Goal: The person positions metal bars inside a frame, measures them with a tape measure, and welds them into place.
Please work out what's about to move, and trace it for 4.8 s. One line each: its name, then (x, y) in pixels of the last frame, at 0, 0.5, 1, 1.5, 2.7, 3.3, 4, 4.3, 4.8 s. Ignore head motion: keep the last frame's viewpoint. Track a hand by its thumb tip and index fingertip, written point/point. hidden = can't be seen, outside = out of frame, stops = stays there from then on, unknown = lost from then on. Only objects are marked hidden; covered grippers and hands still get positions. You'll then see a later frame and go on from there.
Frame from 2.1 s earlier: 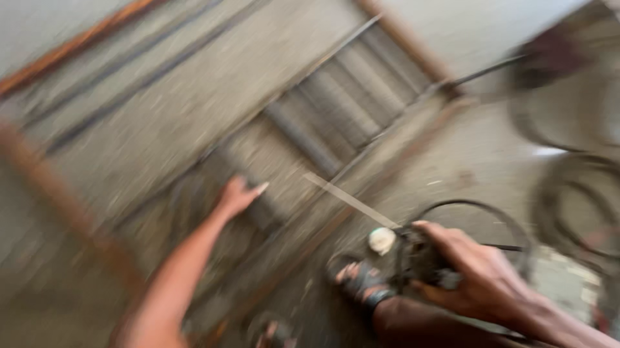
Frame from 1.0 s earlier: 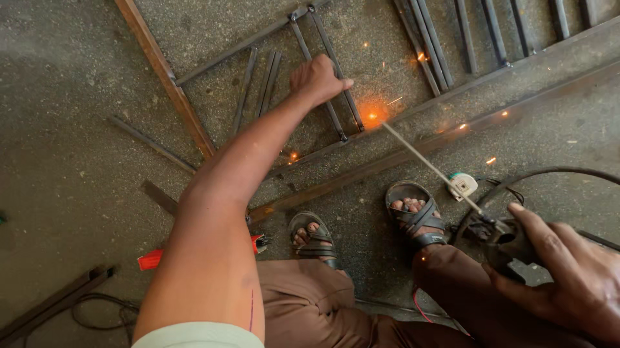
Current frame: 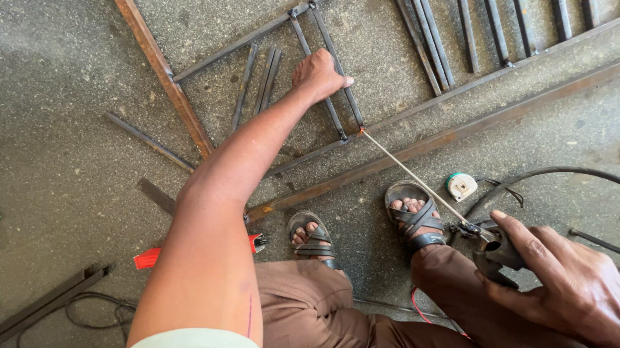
black welding electrode holder: (499, 253) (514, 232) (493, 248) (488, 255) (489, 260) (502, 263) (575, 184) (616, 178) outside
left hand: (352, 83)/(328, 72) (344, 85)/(324, 75) (348, 84)/(323, 72) (349, 92)/(325, 79) (351, 95)/(332, 87) (354, 99)/(330, 81) (364, 96)/(340, 89) (379, 92)/(361, 90) (381, 81)/(365, 84)
right hand: (489, 279)/(502, 209) (481, 259)/(510, 190) (485, 269)/(498, 206) (482, 280)/(490, 213) (478, 291)/(491, 221) (488, 283)/(507, 222) (558, 192)/(575, 195) (584, 179)/(609, 185) outside

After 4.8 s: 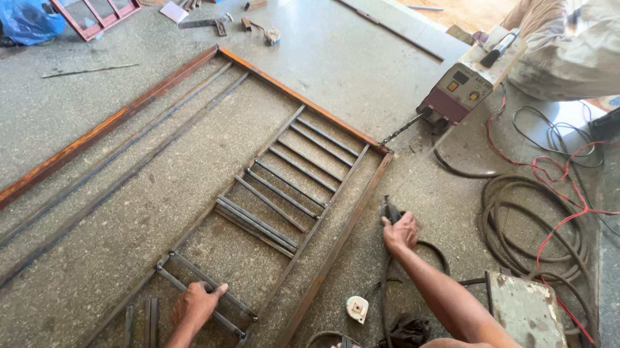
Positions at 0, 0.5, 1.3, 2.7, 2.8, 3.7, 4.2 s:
black welding electrode holder: (392, 213) (397, 232) stops
white and green tape measure: (357, 308) (357, 308) (374, 303) outside outside (324, 337) outside
bunch of short steel bars: (146, 324) (146, 324) (146, 324) (146, 324) (146, 324) (173, 344) (162, 347)
left hand: (224, 288)/(215, 297) (232, 287)/(214, 296) (240, 287)/(215, 292) (238, 287)/(225, 300) (224, 292)/(212, 303) (188, 347)/outside outside
right hand: (382, 219)/(404, 218) (360, 255)/(365, 231) (358, 322)/(356, 298) outside outside outside/(305, 339) outside

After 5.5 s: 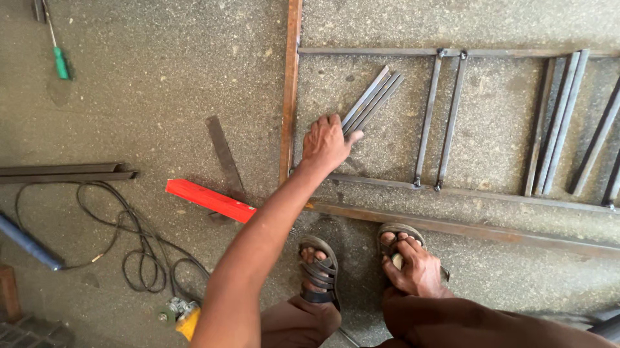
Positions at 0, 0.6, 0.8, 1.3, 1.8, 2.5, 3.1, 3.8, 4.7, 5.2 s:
white and green tape measure: (398, 260) (399, 261) (401, 261) (397, 258) (394, 263) (398, 269) (402, 275) (404, 276) (406, 269) (412, 271)
short square steel bar: (355, 109) (356, 111) (352, 113) (343, 147) (283, 144) (249, 139) (256, 147) (267, 142) (399, 136) (400, 128)
bunch of short steel bars: (366, 112) (366, 116) (362, 117) (354, 146) (292, 145) (252, 137) (256, 145) (264, 138) stops
left hand: (352, 138)/(333, 122) (356, 148)/(335, 124) (355, 150)/(336, 125) (364, 164)/(344, 149) (300, 172)/(282, 163) (265, 150)/(249, 145) (270, 165)/(259, 160) (269, 149)/(271, 151) (402, 140)/(394, 147) (405, 127)/(396, 135)
right hand: (386, 259)/(396, 248) (389, 261)/(397, 247) (390, 261)/(398, 248) (386, 256)/(396, 243) (380, 262)/(390, 252) (385, 269)/(395, 259) (391, 273)/(401, 259) (394, 277)/(402, 261) (397, 267)/(405, 252) (402, 270)/(411, 258)

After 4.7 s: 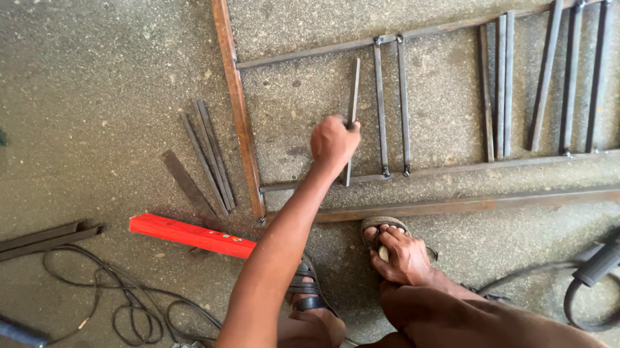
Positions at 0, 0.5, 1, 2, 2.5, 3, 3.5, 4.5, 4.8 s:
white and green tape measure: (384, 253) (390, 250) (389, 246) (442, 144) (481, 70) (473, 39) (475, 35) stops
left hand: (355, 125)/(349, 134) (355, 111)/(348, 121) (355, 111)/(348, 122) (355, 112)/(347, 121) (358, 122)/(350, 131) stops
right hand: (375, 254)/(380, 237) (380, 255)/(386, 241) (379, 254)/(382, 239) (474, 205)/(469, 239) (463, 108)/(462, 95) (457, 63)/(460, 61) (461, 62)/(459, 60) (467, 66)/(462, 63) (468, 65)/(463, 62)

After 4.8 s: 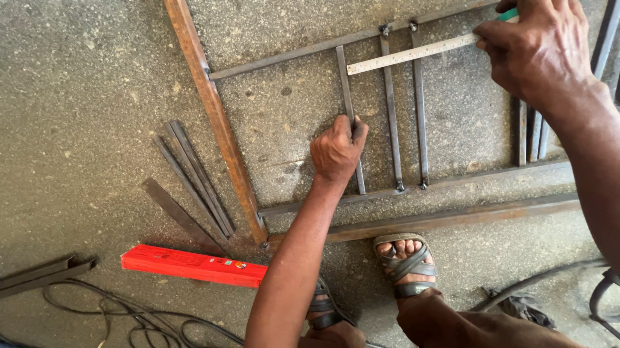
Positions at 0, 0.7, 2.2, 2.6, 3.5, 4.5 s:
white and green tape measure: (509, 16) (511, 14) (493, 80) stops
left hand: (361, 120)/(352, 129) (362, 119)/(352, 128) (363, 116)/(353, 125) (363, 115)/(351, 124) (363, 109)/(352, 119) (370, 107)/(357, 117)
right hand: (495, 47)/(488, 44) (501, 43)/(493, 42) (401, 85)/(395, 57) (341, 83)/(340, 47) outside outside

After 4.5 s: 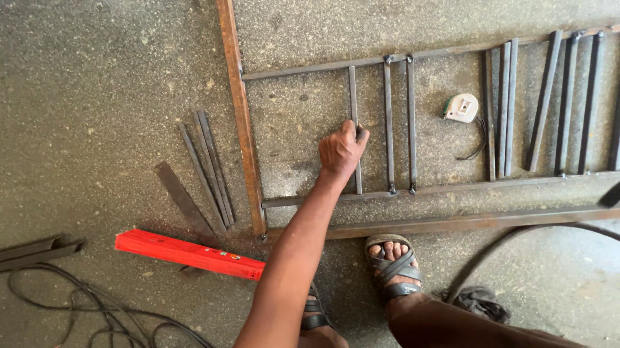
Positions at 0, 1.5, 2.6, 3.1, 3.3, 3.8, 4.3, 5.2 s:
black welding electrode holder: (610, 196) (486, 181) (483, 181) (469, 189) (463, 189) (454, 190) (449, 190) (460, 192)
right hand: (575, 226)/(584, 223) (453, 210)/(506, 143) (455, 211)/(499, 139) (453, 209)/(482, 154) (450, 213)/(477, 154) (445, 218)/(469, 157) (439, 214)/(460, 158) (444, 210)/(474, 154)

